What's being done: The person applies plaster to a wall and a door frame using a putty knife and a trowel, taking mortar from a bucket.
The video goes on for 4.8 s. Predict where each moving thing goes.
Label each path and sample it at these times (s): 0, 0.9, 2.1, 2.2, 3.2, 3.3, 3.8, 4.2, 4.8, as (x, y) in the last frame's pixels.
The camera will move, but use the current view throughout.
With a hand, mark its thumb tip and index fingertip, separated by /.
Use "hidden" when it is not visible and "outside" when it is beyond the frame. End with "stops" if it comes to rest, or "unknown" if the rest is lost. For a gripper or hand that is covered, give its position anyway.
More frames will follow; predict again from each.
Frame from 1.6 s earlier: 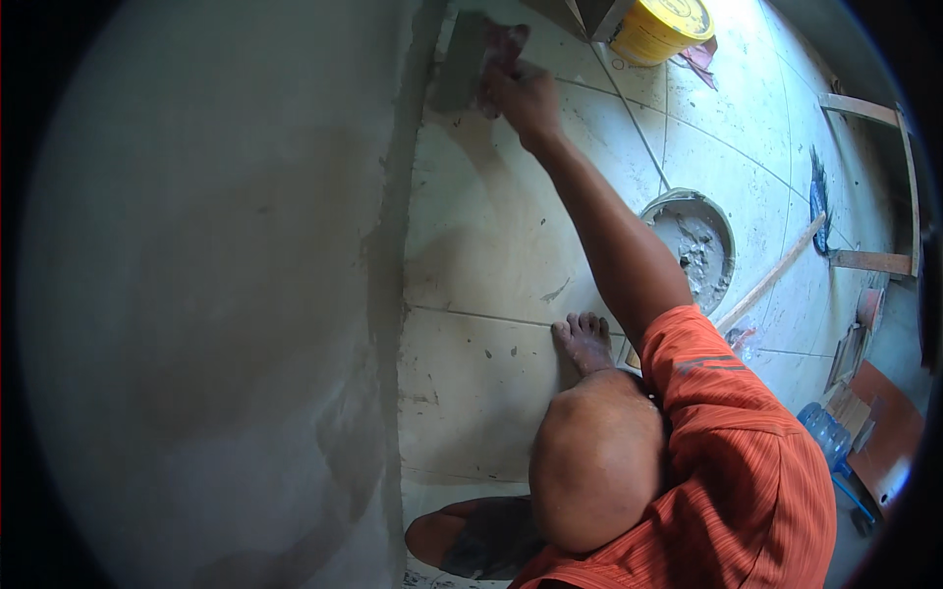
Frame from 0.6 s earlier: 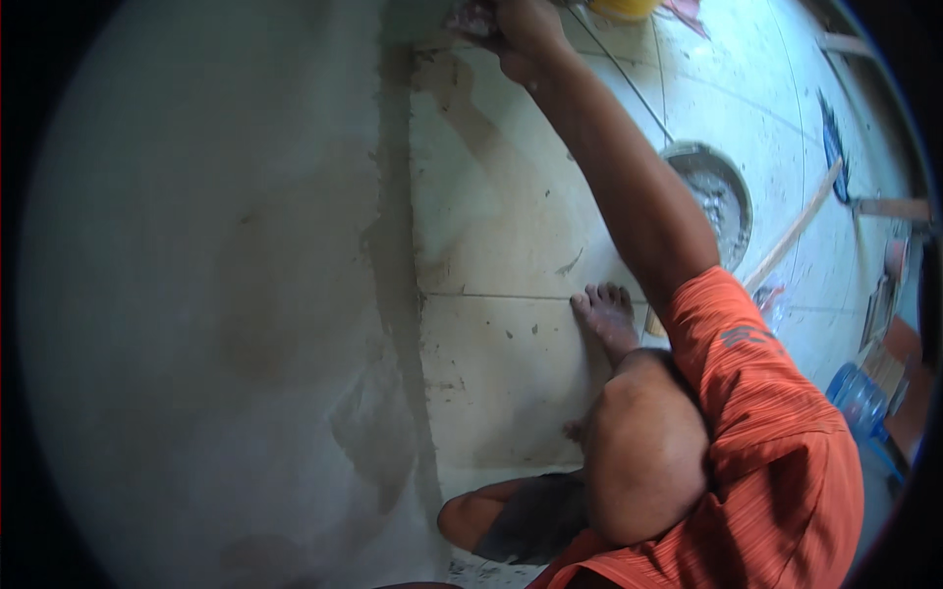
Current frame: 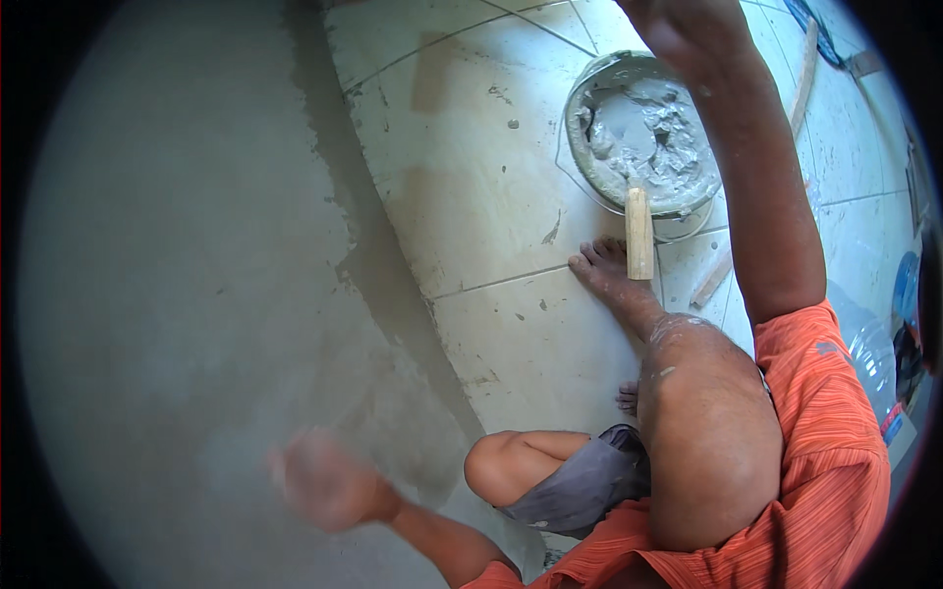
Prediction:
red-handled wide putty knife: (488, 89) (789, 251) (880, 396) (882, 397) (695, 578) outside (639, 587) outside outside
mortar bucket: (644, 135) (631, 137) (587, 544) (589, 553) outside outside outside outside outside
wooden-handled trowel: (638, 199) (638, 199) (626, 560) (628, 566) outside outside outside outside outside
left hand: (318, 443)/(279, 443) (579, 154)/(558, 173) (587, 536)/(605, 530) (589, 542)/(607, 539) (697, 570)/(710, 564) (706, 571)/(716, 565) outside/(706, 578) (653, 583)/(651, 579) (605, 580)/(610, 574)
right hand: outside (811, 278)/(803, 290) (892, 409)/(883, 416) (893, 407)/(885, 412) outside/(702, 580) outside outside/(636, 586) outside outside

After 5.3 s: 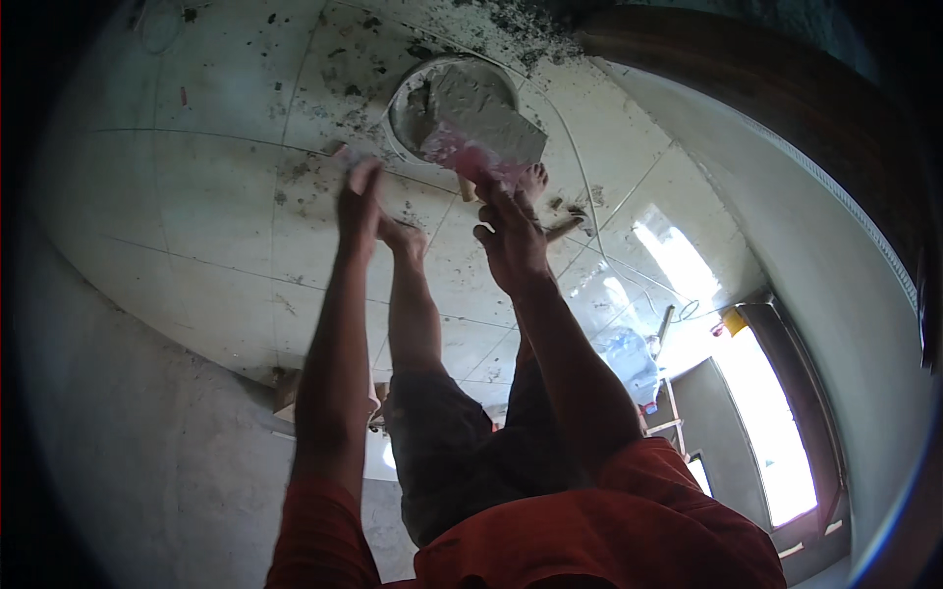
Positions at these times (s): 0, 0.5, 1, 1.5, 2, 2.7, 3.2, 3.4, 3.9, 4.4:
red-handled wide putty knife: (483, 140) (375, 174) (360, 201) (359, 188) (389, 168) hidden hidden hidden hidden hidden
wooden-handled trowel: (466, 186) (453, 153) (465, 147) (456, 119) (502, 165) (624, 537) hidden hidden outside outside
left hand: (377, 169)/(374, 160) (368, 211)/(369, 196) (351, 222)/(343, 207) (346, 208)/(348, 197) (353, 181)/(361, 163) unknown
right hand: (505, 189)/(495, 181) (462, 203)/(481, 190) (474, 206)/(497, 161) (462, 150)/(480, 150) (521, 233)/(538, 211) (645, 509)/(694, 533) outside unknown

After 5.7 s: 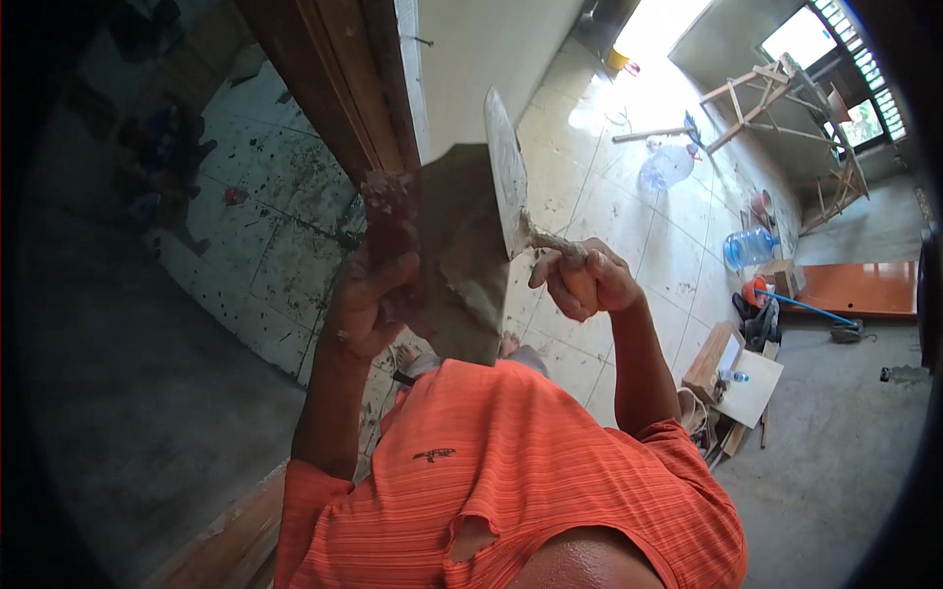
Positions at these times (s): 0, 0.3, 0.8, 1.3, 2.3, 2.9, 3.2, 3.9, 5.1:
red-handled wide putty knife: (439, 250) (379, 220) (330, 171) (324, 161) (261, 190) (247, 172) (259, 159) (279, 176) (271, 174)
wooden-handled trowel: (513, 199) (514, 250) (503, 225) (443, 112) (412, 21) (402, 245) (392, 185) outside outside
left hand: (402, 258)/(400, 228) (350, 251)/(340, 220) (333, 220)/(292, 203) (326, 215)/(298, 203) (248, 224)/(235, 204) (243, 216)/(228, 194) (264, 223)/(250, 204) (268, 222)/(260, 210) (256, 220)/(246, 192)
right hand: (593, 251)/(539, 278) (571, 297)/(550, 314) (549, 265)/(567, 238) (457, 191)/(482, 153) (375, 129)/(406, 106) (442, 255)/(446, 237) (458, 198)/(463, 174) (349, 66)/(372, 46) (362, 38)/(391, 29)

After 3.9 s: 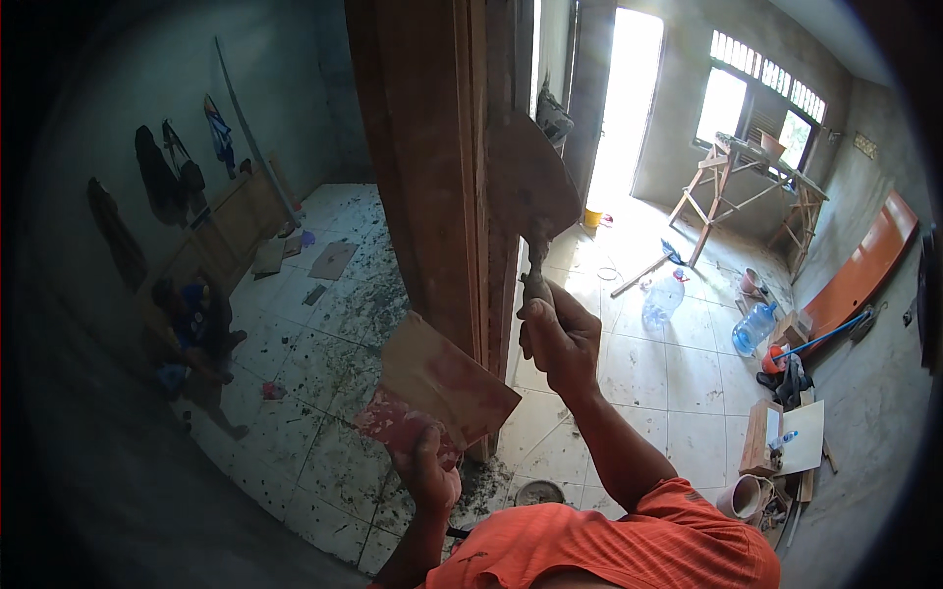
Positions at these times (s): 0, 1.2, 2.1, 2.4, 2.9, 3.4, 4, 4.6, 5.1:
red-handled wide putty knife: (436, 390) (421, 388) (422, 394) (406, 399) (398, 404) (399, 422) (400, 398) (387, 377) (411, 377)
wooden-handled trowel: (532, 199) (549, 179) (530, 167) (539, 182) (537, 168) (581, 225) (533, 207) (590, 217) (554, 291)
left hand: (432, 432)/(418, 421) (415, 430)/(391, 404) (409, 426)/(389, 407) (401, 438)/(381, 414) (393, 439)/(375, 415) (393, 450)/(371, 430) (394, 436)/(369, 412) (375, 409)/(359, 387) (383, 405)/(375, 379)
right hand: (533, 305)/(526, 283) (573, 292)/(559, 275) (527, 282)/(528, 260) (532, 297)/(540, 276) (529, 274)/(527, 265) (555, 320)/(560, 301) (521, 329)/(530, 302) (551, 335)/(572, 309) (574, 384)/(551, 373)

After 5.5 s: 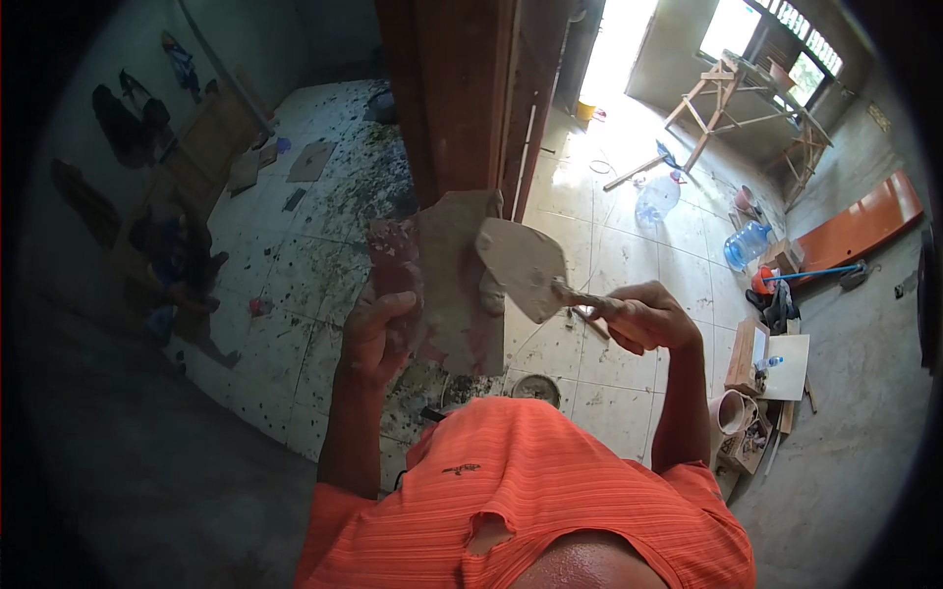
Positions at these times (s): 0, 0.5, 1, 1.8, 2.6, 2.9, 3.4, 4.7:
red-handled wide putty knife: (442, 283) (383, 232) (432, 247) (406, 244) (396, 262) (395, 261) (384, 268) (367, 244)
wooden-handled trowel: (533, 275) (551, 282) (635, 81) (602, 2) (545, 161) (565, 191) (595, 50) (525, 315)
left hand: (408, 300)/(409, 267) (390, 296)/(366, 268) (413, 308)/(393, 281) (387, 294)/(367, 268) (381, 313)/(362, 279) (380, 308)/(360, 281) (374, 308)/(352, 284) (354, 295)/(325, 255)
right hand: (623, 304)/(599, 322) (598, 318)/(617, 306) (617, 205)/(634, 170) (638, 134)/(611, 121) (554, 260)/(555, 239) (577, 251)/(600, 233) (624, 118)/(648, 101) (575, 333)/(590, 319)

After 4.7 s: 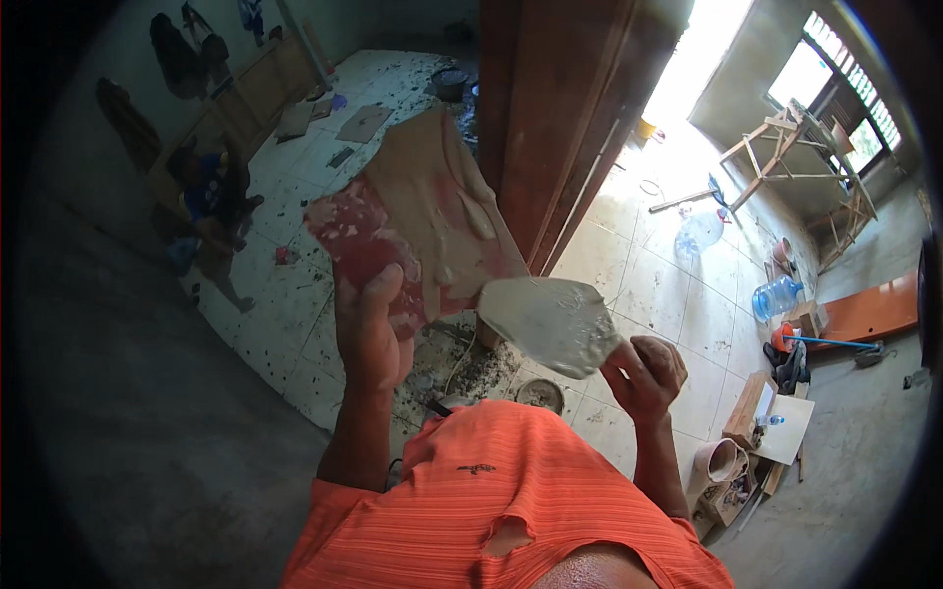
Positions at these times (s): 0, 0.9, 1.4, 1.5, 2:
red-handled wide putty knife: (413, 224) (476, 244) (436, 241) (440, 241) (418, 236)
wooden-handled trowel: (557, 327) (610, 187) (716, 62) (715, 59) (703, 63)
left hand: (389, 276)/(364, 227) (456, 308)/(457, 289) (426, 290)/(397, 260) (429, 289)/(402, 260) (404, 283)/(376, 250)
right hand: (603, 355)/(622, 344) (615, 282)/(647, 258) (788, 181)/(775, 164) (791, 173)/(777, 157) (706, 196)/(695, 174)

